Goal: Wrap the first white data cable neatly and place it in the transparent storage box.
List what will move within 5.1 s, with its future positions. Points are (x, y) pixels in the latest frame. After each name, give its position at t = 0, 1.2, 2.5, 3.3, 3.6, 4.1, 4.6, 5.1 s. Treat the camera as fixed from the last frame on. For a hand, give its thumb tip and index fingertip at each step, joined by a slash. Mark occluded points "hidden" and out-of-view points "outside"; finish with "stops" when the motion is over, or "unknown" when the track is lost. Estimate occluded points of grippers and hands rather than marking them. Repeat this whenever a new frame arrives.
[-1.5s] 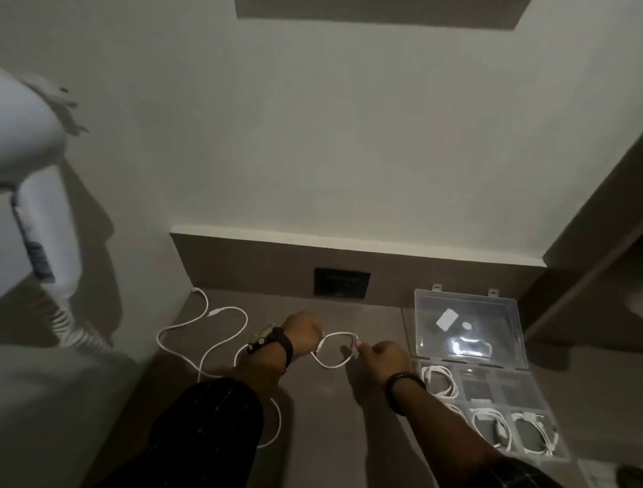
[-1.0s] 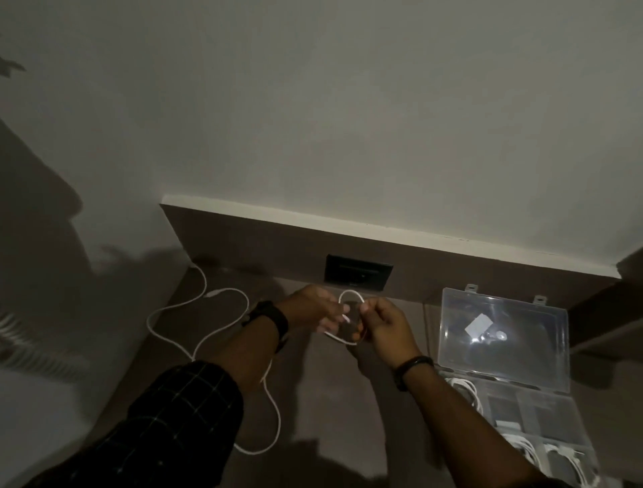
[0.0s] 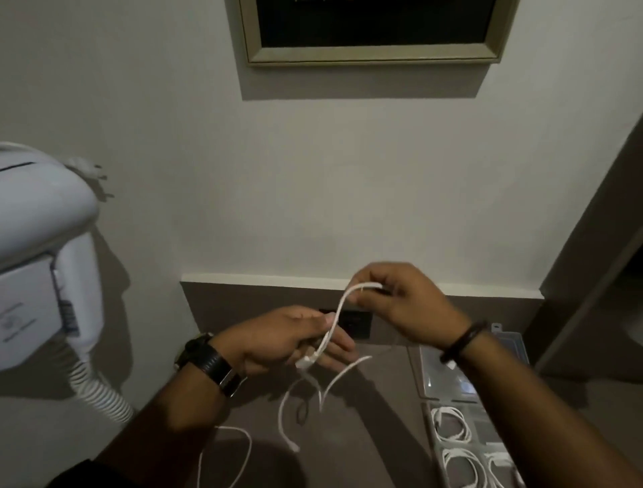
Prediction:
white data cable: (332, 328) (336, 305) (318, 234) (335, 254) (327, 254) (327, 246) (333, 238) (323, 251)
left hand: (335, 312)/(350, 340) (339, 282)/(367, 303) (316, 215)/(342, 223) (338, 206)/(328, 235) (324, 212)/(321, 235) (324, 206)/(321, 227) (327, 196)/(314, 223) (339, 223)/(316, 243)
right hand: (350, 293)/(346, 296) (357, 259)/(358, 256) (319, 296)/(321, 309) (335, 275)/(329, 296) (335, 277)/(333, 277) (331, 289)/(341, 300) (361, 246)/(332, 249) (353, 258)/(347, 277)

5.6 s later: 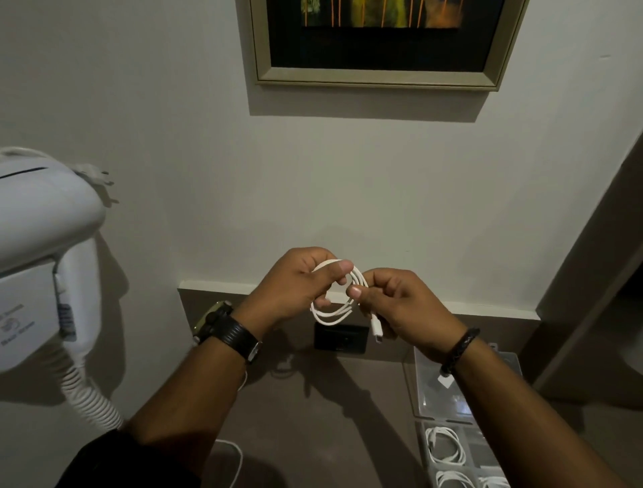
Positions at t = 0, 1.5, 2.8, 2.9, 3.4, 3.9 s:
white data cable: (338, 292) (364, 295) (520, 412) (524, 428) (496, 434) (488, 440)
left hand: (347, 259)/(343, 280) (368, 270)/(353, 285) (513, 379)/(522, 398) (518, 402)/(523, 423) (489, 422)/(485, 434) (475, 428)/(461, 430)
right hand: (352, 285)/(351, 300) (352, 312)/(348, 290) (531, 410)/(539, 430) (539, 425)/(548, 445) (509, 440)/(508, 445) (510, 443)/(506, 442)

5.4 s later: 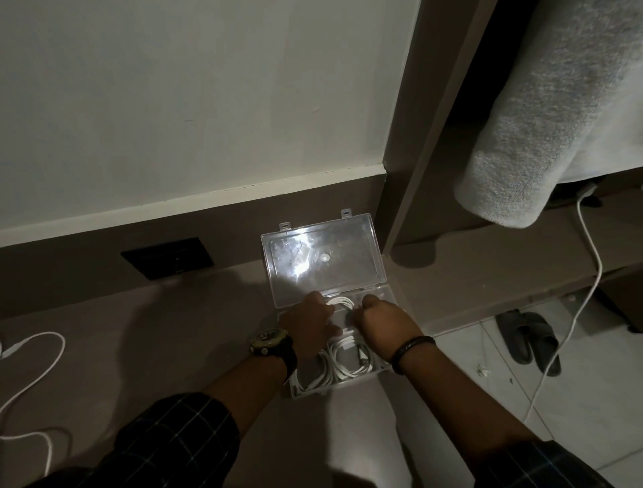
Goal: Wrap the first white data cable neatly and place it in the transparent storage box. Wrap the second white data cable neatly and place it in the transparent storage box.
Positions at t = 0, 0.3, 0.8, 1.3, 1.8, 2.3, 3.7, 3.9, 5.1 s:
white data cable: (342, 308) (340, 307) (342, 314) (340, 318) (328, 327) stops
white data cable: (32, 387) (32, 387) (32, 387) (32, 387) (32, 387) (64, 399) (121, 205) (122, 196) (100, 195)
left hand: (335, 324)/(332, 328) (337, 330)/(329, 308) (335, 327)/(324, 317) (333, 325)/(321, 321) (69, 397)/(74, 391) outside/(3, 454) outside outside outside
right hand: (358, 324)/(353, 318) (351, 319)/(353, 316) (361, 322)/(354, 321) (357, 314)/(350, 315) (178, 355)/(183, 359) (40, 459)/(60, 473) (20, 256)/(22, 219) (20, 209)/(42, 220) outside

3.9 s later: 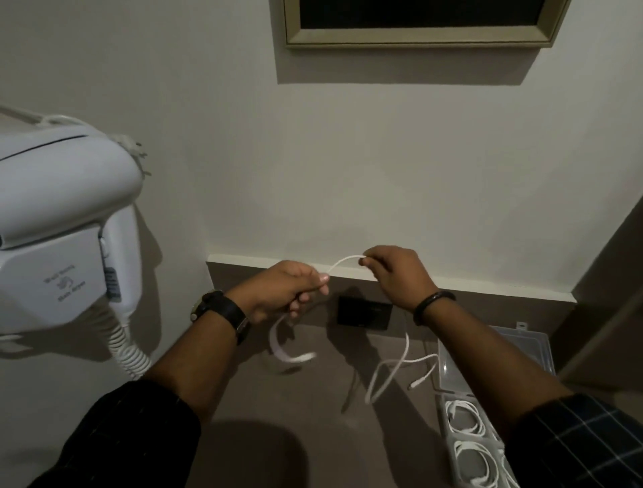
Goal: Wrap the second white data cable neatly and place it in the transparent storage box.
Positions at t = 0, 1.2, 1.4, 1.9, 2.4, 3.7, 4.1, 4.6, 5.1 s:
white data cable: (347, 260) (349, 257) (337, 269) (329, 272) (326, 216) (321, 277) (311, 237) (325, 257) (338, 244)
left hand: (327, 275)/(328, 293) (348, 270)/(368, 287) (357, 254)/(378, 262) (336, 276)/(354, 272) (338, 198)/(359, 182) (333, 256)/(342, 282) (313, 206)/(299, 221) (332, 227)/(342, 239) (334, 225)/(356, 220)
right hand: (365, 256)/(363, 264) (369, 217)/(370, 224) (361, 234)/(358, 248) (350, 242)/(351, 245) (340, 242)/(334, 270) (368, 212)/(366, 215) (308, 295)/(316, 302) (324, 262)/(324, 243) (344, 243)/(337, 250)

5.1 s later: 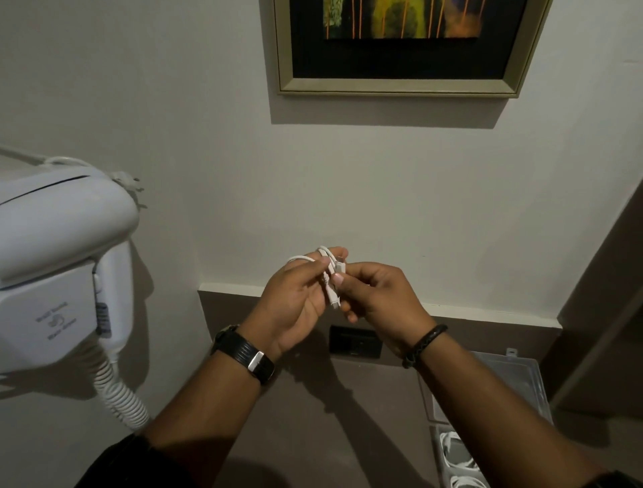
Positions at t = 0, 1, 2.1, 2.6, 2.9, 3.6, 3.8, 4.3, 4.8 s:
white data cable: (330, 272) (335, 275) (344, 298) (348, 311) (350, 310) (341, 291) (344, 297) (354, 312) (393, 338)
left hand: (325, 257)/(345, 253) (341, 287)/(350, 266) (359, 316)/(362, 303) (342, 304)/(353, 320) (341, 296)/(351, 316) (334, 273)/(338, 289) (339, 275)/(342, 294) (351, 294)/(356, 308) (384, 324)/(389, 334)
right hand: (334, 276)/(327, 282) (339, 281)/(334, 278) (356, 280)/(350, 298) (363, 291)/(357, 297) (375, 271)/(372, 279) (369, 286)/(345, 299) (353, 281)/(338, 302) (361, 292)/(349, 306) (402, 316)/(379, 324)

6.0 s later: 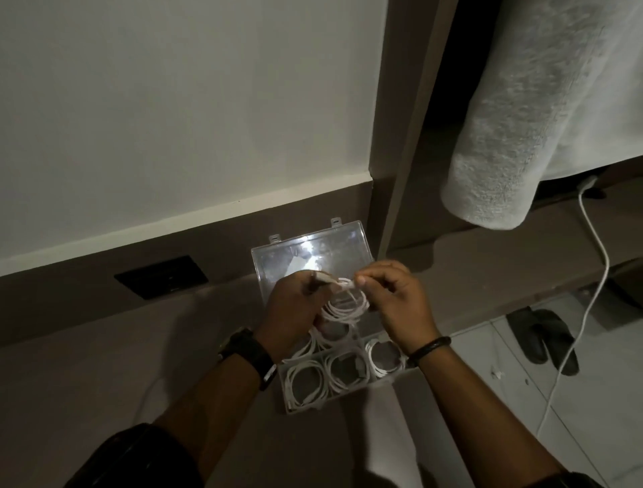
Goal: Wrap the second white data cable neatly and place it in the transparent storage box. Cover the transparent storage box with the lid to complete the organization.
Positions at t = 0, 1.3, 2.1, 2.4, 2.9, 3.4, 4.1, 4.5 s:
white data cable: (344, 300) (373, 313) (373, 316) (370, 316) (367, 324) stops
clear plastic storage box with hinged lid: (323, 304) (323, 304) (323, 304) (323, 304) (322, 310) (330, 353) (335, 356) (335, 354)
left hand: (336, 284)/(338, 285) (367, 320)/(367, 307) (355, 316)/(351, 313) (351, 325)/(353, 315) (270, 301)/(277, 292) (248, 321)/(261, 339) (311, 431)/(303, 378) (311, 418)/(302, 373)
right hand: (359, 278)/(356, 280) (390, 308)/(390, 310) (382, 320)/(387, 333) (383, 323)/(383, 327) (357, 260)/(359, 274) (413, 273)/(380, 291) (364, 405)/(369, 341) (375, 390)/(369, 343)

